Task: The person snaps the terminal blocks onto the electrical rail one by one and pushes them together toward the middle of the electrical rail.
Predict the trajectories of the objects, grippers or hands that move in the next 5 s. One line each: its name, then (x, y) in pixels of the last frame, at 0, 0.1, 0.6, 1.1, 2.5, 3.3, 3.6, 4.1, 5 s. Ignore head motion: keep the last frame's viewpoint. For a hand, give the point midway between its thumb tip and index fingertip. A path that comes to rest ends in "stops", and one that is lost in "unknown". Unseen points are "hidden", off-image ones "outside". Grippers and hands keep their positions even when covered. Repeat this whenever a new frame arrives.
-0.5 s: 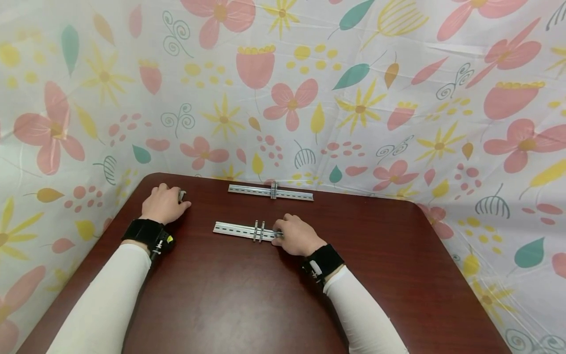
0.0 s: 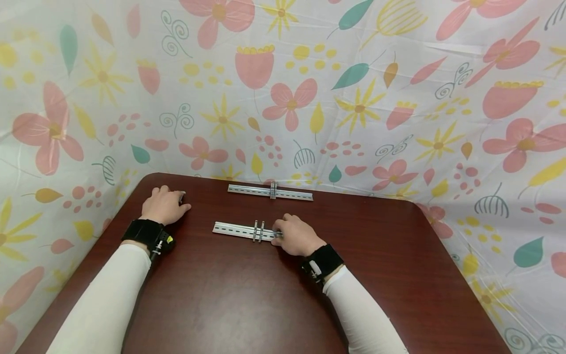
gray terminal block: (181, 196) (181, 196) (182, 197) (182, 199) (195, 192) (212, 193) (219, 196) (231, 200) (249, 210)
left hand: (194, 200) (194, 200) (193, 201) (191, 201) (202, 195) (219, 198) (226, 201) (237, 205) (255, 216)

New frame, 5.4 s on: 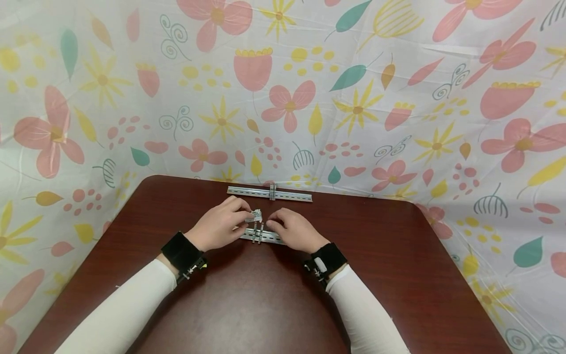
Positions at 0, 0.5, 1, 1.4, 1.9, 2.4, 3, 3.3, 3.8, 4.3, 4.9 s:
gray terminal block: (254, 216) (259, 220) (262, 223) (263, 223) (265, 215) (263, 215) (261, 213) (262, 209) (260, 201) (264, 205) (269, 209)
left hand: (258, 222) (263, 225) (265, 227) (265, 227) (266, 219) (264, 219) (261, 216) (262, 214) (261, 208) (266, 213) (270, 219)
right hand: (275, 223) (275, 221) (275, 222) (276, 223) (280, 216) (278, 216) (278, 216) (280, 212) (278, 210) (276, 212) (280, 215)

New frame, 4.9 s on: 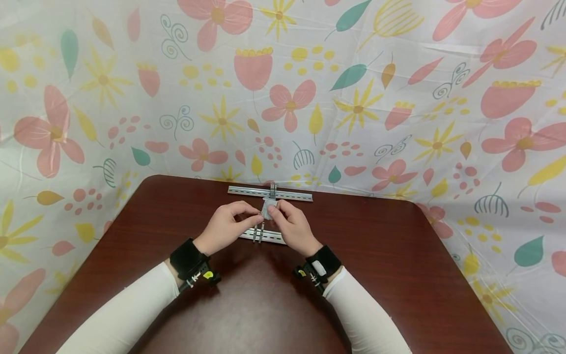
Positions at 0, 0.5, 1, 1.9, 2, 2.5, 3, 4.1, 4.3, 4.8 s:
gray terminal block: (269, 208) (272, 208) (275, 210) (276, 222) (275, 225) (274, 234) (274, 236) (272, 238) stops
left hand: (271, 218) (267, 225) (258, 233) (253, 241) stops
right hand: (280, 214) (283, 213) (287, 215) (288, 221) (288, 223) (287, 230) (287, 232) (284, 236) (282, 238) (280, 241)

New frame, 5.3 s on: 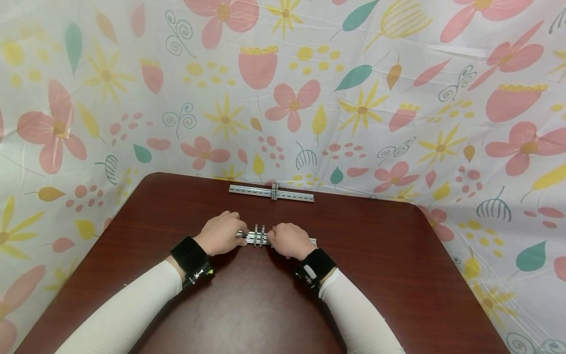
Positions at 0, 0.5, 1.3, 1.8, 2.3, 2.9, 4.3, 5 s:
slotted metal rail: (262, 239) (262, 239) (263, 240) (263, 240) (263, 240) (263, 239) (269, 214) hidden
gray terminal block: (270, 239) (273, 238) (273, 237) (267, 237) (264, 237) (264, 236) (272, 212) hidden
gray terminal block: (256, 235) (256, 235) (256, 236) (259, 237) (259, 237) (260, 236) (267, 211) hidden
gray terminal block: (263, 235) (263, 235) (263, 235) (263, 235) (262, 237) (262, 236) (270, 211) hidden
left hand: (255, 240) (255, 240) (259, 246) (259, 246) (260, 246) (250, 244) (251, 224) unknown
right hand: (282, 242) (286, 237) (284, 243) (279, 242) (275, 242) (289, 242) (314, 223) unknown

